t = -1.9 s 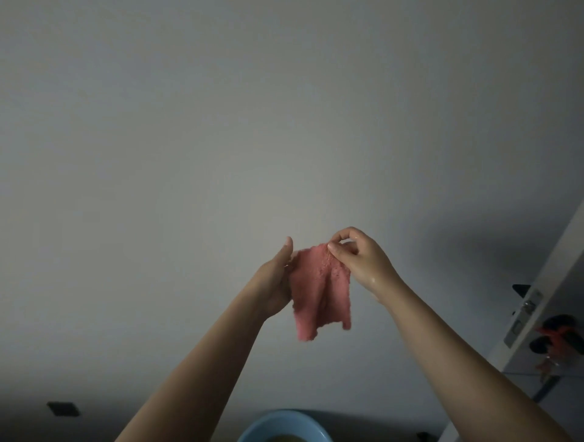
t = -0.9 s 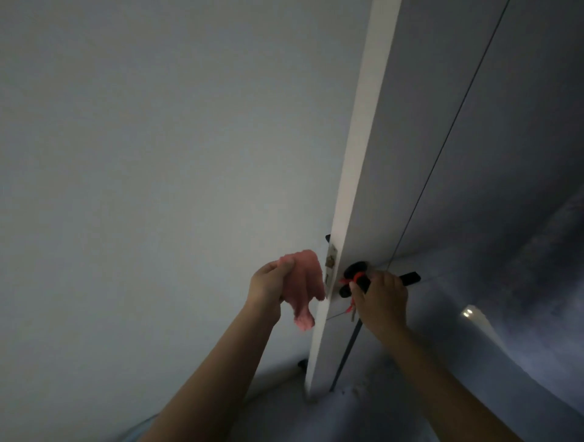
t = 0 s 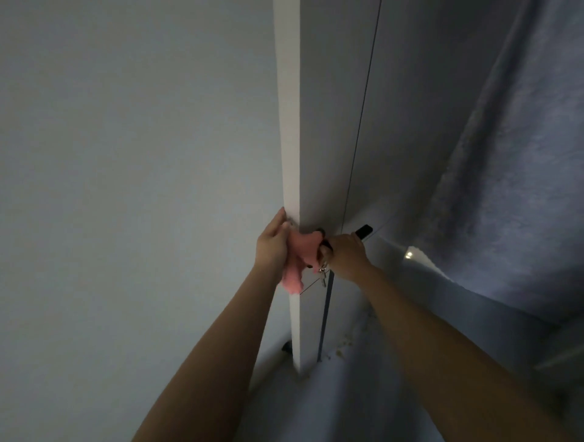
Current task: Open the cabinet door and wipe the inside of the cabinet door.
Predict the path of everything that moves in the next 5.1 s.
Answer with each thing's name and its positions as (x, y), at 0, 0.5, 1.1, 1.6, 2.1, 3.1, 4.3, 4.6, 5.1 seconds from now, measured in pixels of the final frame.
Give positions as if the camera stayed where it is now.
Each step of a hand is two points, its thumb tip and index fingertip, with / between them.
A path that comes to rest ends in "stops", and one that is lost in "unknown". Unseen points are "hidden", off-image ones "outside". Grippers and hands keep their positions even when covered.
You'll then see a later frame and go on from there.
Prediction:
pink and green rag: (300, 254) (293, 260) (445, 358) (532, 357) outside outside outside outside outside
white door with black handle: (365, 164) (372, 151) outside outside outside outside stops
left hand: (286, 227)/(288, 212) (295, 227)/(303, 215) (479, 313)/(486, 297) outside outside outside outside outside outside
right hand: (323, 244)/(327, 254) (328, 245)/(333, 254) (526, 326)/(506, 308) outside outside outside outside outside outside

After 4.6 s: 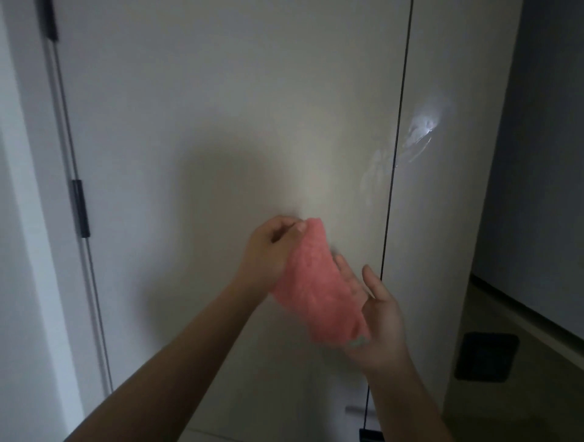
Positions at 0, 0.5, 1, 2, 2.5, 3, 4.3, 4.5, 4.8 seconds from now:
pink and green rag: (318, 287) (304, 303) (315, 264) (274, 37) (250, 39) (188, 45) (107, 13) (123, 56) (117, 148)
white door with black handle: (278, 200) (278, 200) (278, 200) (179, 57) (191, 57) (183, 52) (134, 90) stops
left hand: (302, 224)/(308, 232) (322, 238)/(325, 241) (281, 223)/(293, 231) (145, 82)/(143, 72) (137, 69)/(124, 52) (99, 64)/(80, 45) (83, 59)/(72, 32) (53, 89)/(40, 64) (48, 96)/(42, 72)
right hand: (359, 267)/(328, 258) (338, 264)/(291, 258) (348, 240)/(326, 232) (239, 25)/outside (218, 38)/outside (159, 46)/(151, 12) (76, 16)/outside (96, 60)/(84, 32) (94, 161)/(88, 146)

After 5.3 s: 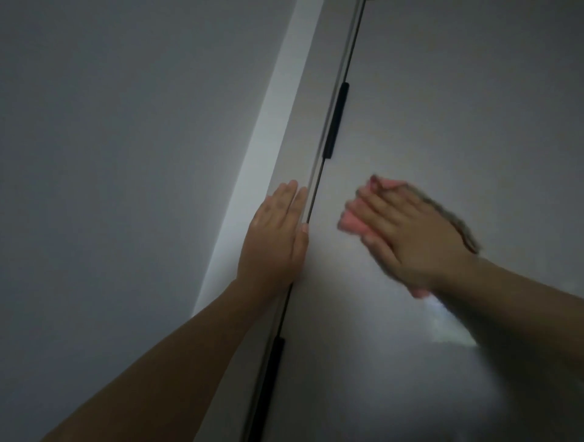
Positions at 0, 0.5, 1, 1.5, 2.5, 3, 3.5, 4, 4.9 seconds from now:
pink and green rag: (403, 228) (557, 181) outside outside outside outside outside outside outside
left hand: (302, 220)/(301, 190) (308, 228)/(299, 193) (523, 235)/(497, 194) outside/(565, 168) outside outside outside outside outside
right hand: (366, 235)/(354, 199) (501, 171)/(509, 139) outside outside outside outside outside outside outside

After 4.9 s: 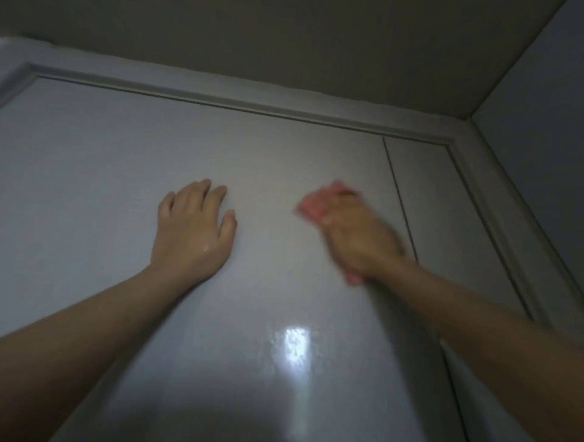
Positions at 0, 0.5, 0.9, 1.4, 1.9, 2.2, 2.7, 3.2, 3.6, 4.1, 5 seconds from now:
pink and green rag: (345, 223) (335, 177) (335, 170) (359, 168) (329, 175) (240, 199) (133, 187) (117, 222) (131, 307) (252, 356) outside
left hand: (227, 212)/(217, 189) (194, 189)/(191, 163) (227, 174)/(216, 152) (225, 174)/(214, 151) (226, 172)/(218, 149) (118, 172)/(120, 147) (21, 179)/(24, 155) (13, 198)/(18, 174) (15, 245)/(37, 219) (70, 386)/(79, 323) (82, 394)/(78, 326)
right hand: (329, 236)/(309, 196) (311, 169)/(303, 144) (317, 166)/(304, 139) (339, 161)/(331, 137) (304, 161)/(303, 138) (206, 189)/(197, 162) (98, 181)/(94, 154) (74, 216)/(76, 184) (91, 331)/(76, 294) (212, 372)/(200, 323) outside

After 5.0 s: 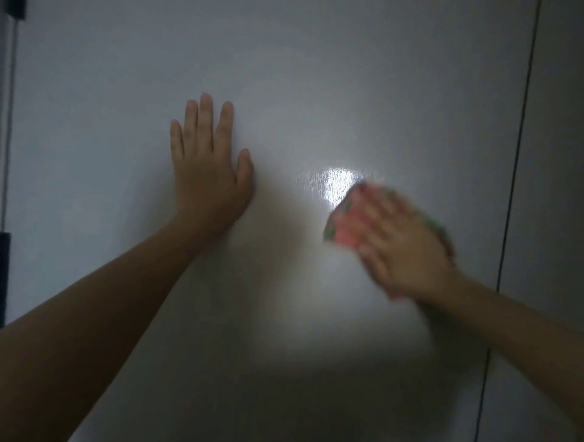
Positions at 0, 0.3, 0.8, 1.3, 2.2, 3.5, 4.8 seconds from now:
pink and green rag: (385, 233) (374, 226) (453, 242) (496, 236) (465, 313) (336, 301) (109, 342)
left hand: (241, 149)/(223, 105) (242, 152)/(224, 106) (396, 172)/(389, 128) (406, 180)/(392, 135) (403, 179)/(394, 131) (169, 250)/(155, 215) (40, 285)/(38, 244)
right hand: (361, 239)/(342, 206) (341, 223)/(339, 182) (425, 235)/(420, 197) (477, 235)/(458, 199) (427, 315)/(424, 275) (303, 304)/(293, 269) (89, 348)/(77, 317)

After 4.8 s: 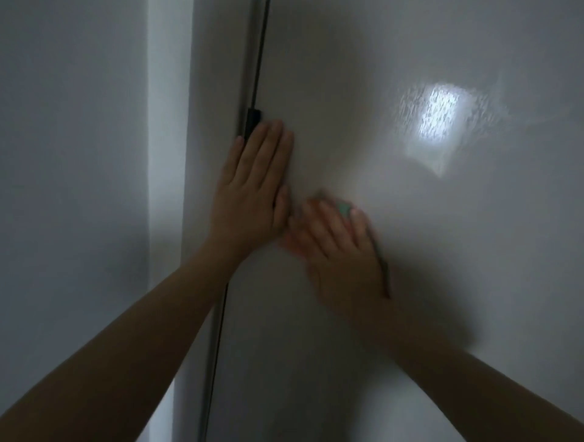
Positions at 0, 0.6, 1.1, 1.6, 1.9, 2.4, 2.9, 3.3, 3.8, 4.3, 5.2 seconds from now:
pink and green rag: (334, 244) (359, 251) (431, 264) (582, 298) outside outside outside outside outside outside outside
left hand: (283, 176)/(283, 130) (281, 175)/(278, 133) (333, 190)/(285, 155) (482, 204)/(442, 156) (485, 193)/(443, 153) (481, 190)/(444, 149) (581, 205)/(529, 159) outside outside outside outside
right hand: (314, 246)/(300, 215) (334, 256)/(318, 222) (397, 264)/(396, 225) (535, 281)/(559, 238) outside (556, 136)/(565, 77) outside outside outside outside outside

